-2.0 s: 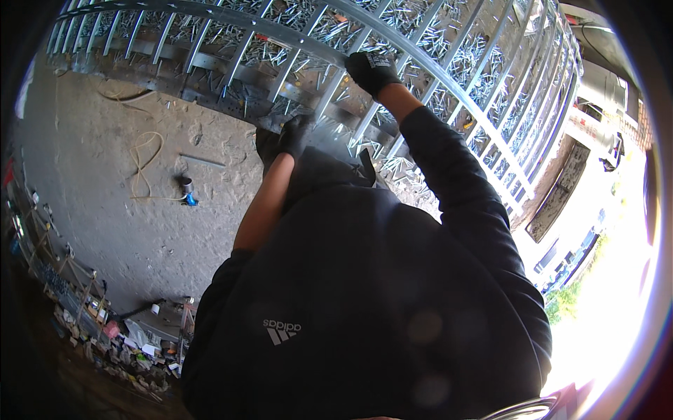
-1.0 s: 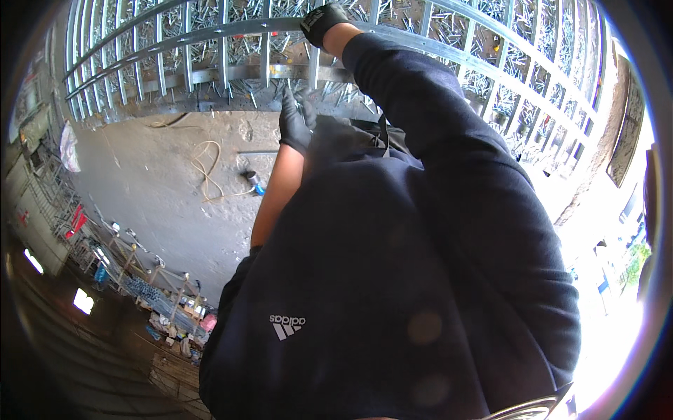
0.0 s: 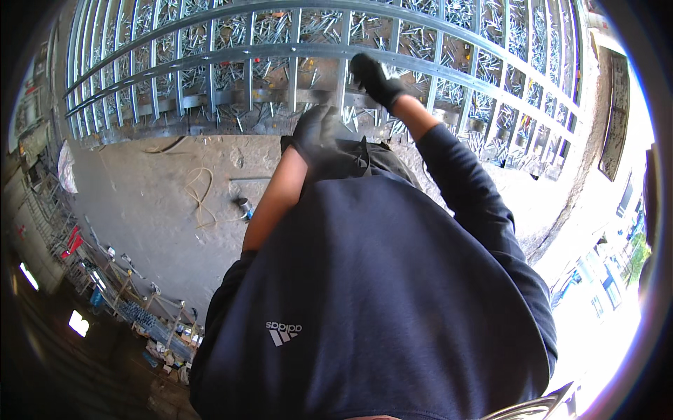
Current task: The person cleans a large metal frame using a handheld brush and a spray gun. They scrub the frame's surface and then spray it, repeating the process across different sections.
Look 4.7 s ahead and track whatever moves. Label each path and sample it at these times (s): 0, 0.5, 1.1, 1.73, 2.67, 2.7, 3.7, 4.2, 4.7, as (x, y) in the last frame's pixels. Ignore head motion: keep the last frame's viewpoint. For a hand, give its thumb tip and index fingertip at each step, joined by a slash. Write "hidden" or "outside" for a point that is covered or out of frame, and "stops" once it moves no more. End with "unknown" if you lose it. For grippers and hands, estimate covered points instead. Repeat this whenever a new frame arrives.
handful of silver rivets: (324, 124) hidden hidden hidden hidden hidden hidden hidden (363, 124)
left hand: (323, 101)/(332, 111) (335, 109)/(337, 119) (344, 108)/(345, 108) (304, 114)/(318, 118) (377, 154)/(394, 147) (384, 159)/(400, 148) (373, 123)/(379, 121) (384, 118)/(385, 118) (367, 115)/(368, 111)
right hand: (352, 76)/(350, 63) (339, 49)/(341, 45) (344, 52)/(341, 44) (333, 41)/(329, 32) (384, 165)/(381, 149) (387, 164)/(385, 151) (402, 61)/(397, 59) (401, 60)/(400, 59) (389, 59)/(397, 54)

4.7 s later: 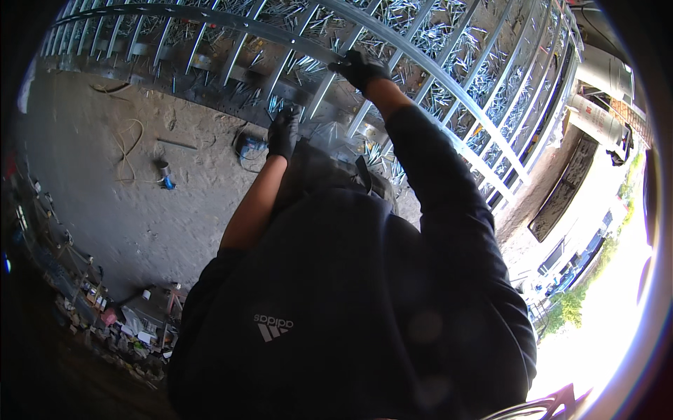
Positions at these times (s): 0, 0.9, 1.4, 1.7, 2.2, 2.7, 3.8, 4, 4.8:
handful of silver rivets: (288, 118) (372, 145) (353, 141) (343, 139) (326, 136) (364, 150) (374, 170) (369, 168) (352, 163)
left hand: (295, 110)/(299, 106) (381, 124)/(383, 136) (332, 129)/(332, 123) (333, 133)/(333, 125) (327, 117)/(340, 122) (358, 121)/(375, 123) (376, 149)/(378, 161) (361, 151)/(363, 160) (351, 143)/(358, 144)
right hand: (336, 61)/(348, 59) (390, 130)/(386, 130) (382, 93)/(379, 97) (385, 86)/(385, 82) (377, 84)/(374, 82) (379, 161)/(379, 145) (414, 136)/(409, 133) (407, 108)/(405, 103) (406, 98)/(402, 95)

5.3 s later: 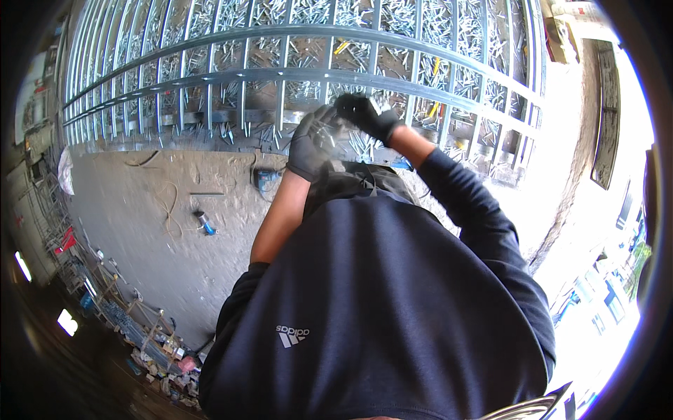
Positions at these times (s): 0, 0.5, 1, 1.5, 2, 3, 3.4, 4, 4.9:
handful of silver rivets: (325, 134) (330, 151) (335, 166) (319, 172) (314, 169) (429, 160) (413, 170) (386, 179) (419, 166)
left hand: (310, 115)/(325, 108) (357, 116)/(370, 113) (324, 135)/(331, 142) (303, 143)/(312, 145) (299, 147)/(315, 137) (438, 139)/(446, 136) (406, 146)/(414, 145) (375, 156)/(382, 152) (406, 145)/(417, 131)
right hand: (342, 112)/(336, 106) (353, 123)/(357, 117) (368, 76)/(371, 76) (370, 80)/(372, 78) (366, 76)/(367, 71) (440, 146)/(439, 142) (418, 94)/(419, 95) (404, 79)/(408, 80) (409, 140)/(398, 129)

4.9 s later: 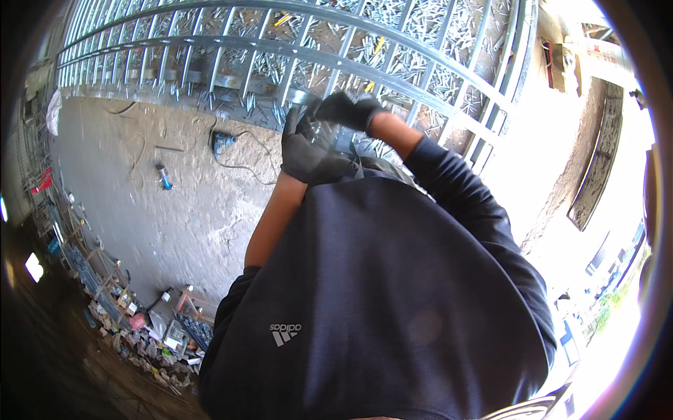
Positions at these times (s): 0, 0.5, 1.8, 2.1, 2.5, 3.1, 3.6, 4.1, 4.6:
handful of silver rivets: (317, 136) (338, 141) (360, 151) (359, 157) (335, 158) (339, 172) hidden hidden hidden
left hand: (303, 113)/(322, 101) (336, 123)/(345, 115) (361, 123)/(384, 126) (366, 130)/(372, 142) (340, 134)/(349, 142) (351, 153)/(359, 158) (388, 144)/(388, 143) (391, 141)/(390, 140) (364, 135)/(370, 130)
right hand: (322, 113)/(318, 102) (388, 82)/(384, 82) (367, 145)/(360, 135) (421, 101)/(420, 98) (417, 90)/(417, 91) (422, 99)/(421, 97) (417, 92)/(420, 92) (414, 98)/(418, 96) (418, 91)/(415, 88)

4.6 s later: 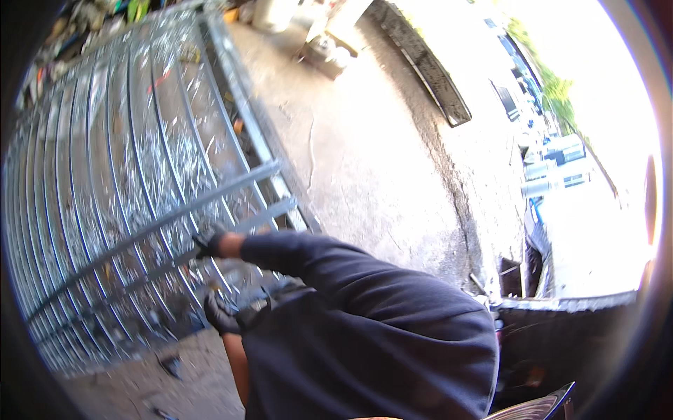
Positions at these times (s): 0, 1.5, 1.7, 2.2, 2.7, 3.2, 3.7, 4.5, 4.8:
left hand: (213, 295)/(214, 288) (261, 268)/(263, 269) (262, 267)/(263, 268) (261, 266)/(263, 269) (261, 267)/(262, 268) (214, 254)/(231, 243) (270, 243)/(279, 250) (293, 244)/(291, 253) (294, 244)/(293, 254)
right hand: (194, 244)/(194, 241) (244, 222)/(241, 220) (240, 217)/(239, 216) (237, 227)/(235, 226) (237, 230)/(230, 226) (237, 230)/(230, 224) (273, 226)/(275, 231) (270, 209)/(265, 207) (272, 210)/(261, 209)

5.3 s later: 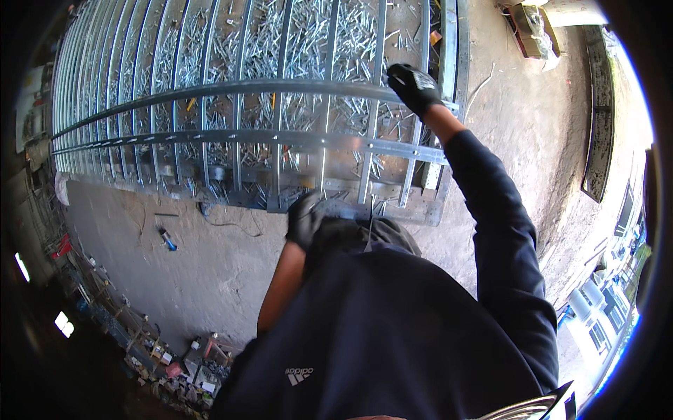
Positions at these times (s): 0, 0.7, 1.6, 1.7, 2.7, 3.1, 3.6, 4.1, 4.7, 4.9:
blue corded electric drill: (204, 209) (204, 209) (204, 209) (204, 209) (204, 209) (204, 209) (204, 209) (204, 209) (195, 202) (172, 214)
left hand: (314, 198)/(322, 196) (270, 261)/(280, 261) (315, 142)/(340, 129) (313, 145)/(341, 131) (233, 252)/(241, 255) (218, 333)/(214, 324) (292, 325)/(296, 319) (261, 239)/(265, 235) (272, 279)/(277, 276) (263, 308)/(267, 306)
right hand: (392, 81)/(392, 77) (348, 44)/(352, 39) (371, 161)/(353, 137) (375, 167)/(357, 144) (288, 197)/(279, 176) (319, 94)/(327, 83) (228, 210)/(225, 208) (213, 202)/(218, 190) (211, 206)/(210, 195) (198, 222)/(199, 209)

